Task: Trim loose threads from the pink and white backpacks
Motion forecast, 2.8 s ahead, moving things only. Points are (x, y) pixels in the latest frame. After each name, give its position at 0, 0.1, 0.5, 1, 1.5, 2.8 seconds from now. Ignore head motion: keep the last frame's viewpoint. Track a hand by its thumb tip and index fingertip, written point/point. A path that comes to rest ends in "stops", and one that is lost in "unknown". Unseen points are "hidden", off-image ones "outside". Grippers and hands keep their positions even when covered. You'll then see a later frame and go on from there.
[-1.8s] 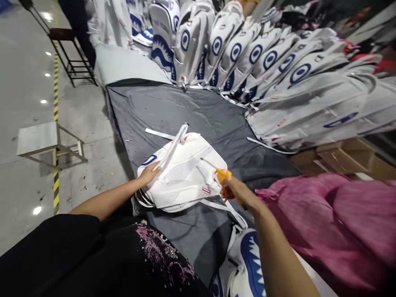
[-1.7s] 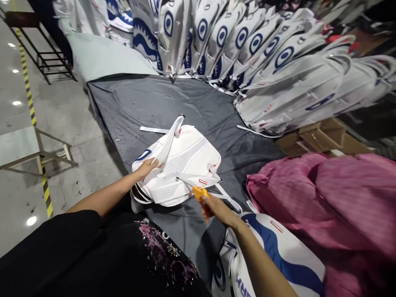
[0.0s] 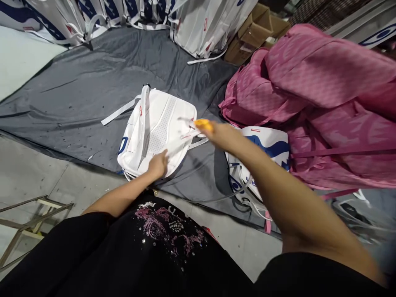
orange air blow gun: (204, 125) (222, 131) (231, 132) (208, 139) (185, 189) (184, 174)
left hand: (166, 157)/(167, 153) (158, 151)/(161, 152) (170, 158)/(172, 150) (127, 145)/(130, 147) (127, 143)/(131, 146) (140, 141)/(145, 147)
right hand: (199, 129)/(207, 132) (211, 139)/(215, 140) (218, 142)/(223, 144) (204, 149)/(207, 149) (182, 193)/(185, 195) (180, 178)/(185, 178)

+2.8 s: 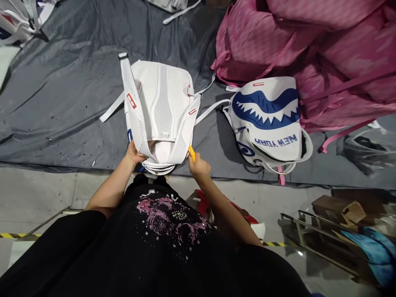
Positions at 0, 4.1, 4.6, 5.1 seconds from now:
orange air blow gun: (192, 153) (186, 185) (190, 153) (212, 183)
white and blue shark backpack: (160, 114) (163, 130) (175, 125) (169, 122)
left hand: (138, 133)/(145, 139) (175, 116)/(176, 119) (174, 119)/(174, 121) (177, 120)/(176, 123)
right hand: (189, 159)/(194, 158) (188, 186)/(191, 187) (183, 155)/(187, 155) (210, 187)/(210, 186)

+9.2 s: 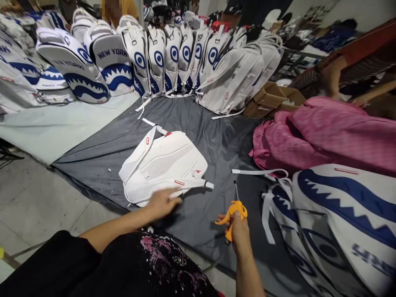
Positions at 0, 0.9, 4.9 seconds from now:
orange air blow gun: (235, 216) (190, 157) (166, 251)
white and blue shark backpack: hidden (165, 173) (180, 171)
right hand: (233, 209)/(228, 211) (180, 167)/(186, 172) (161, 257)/(165, 258)

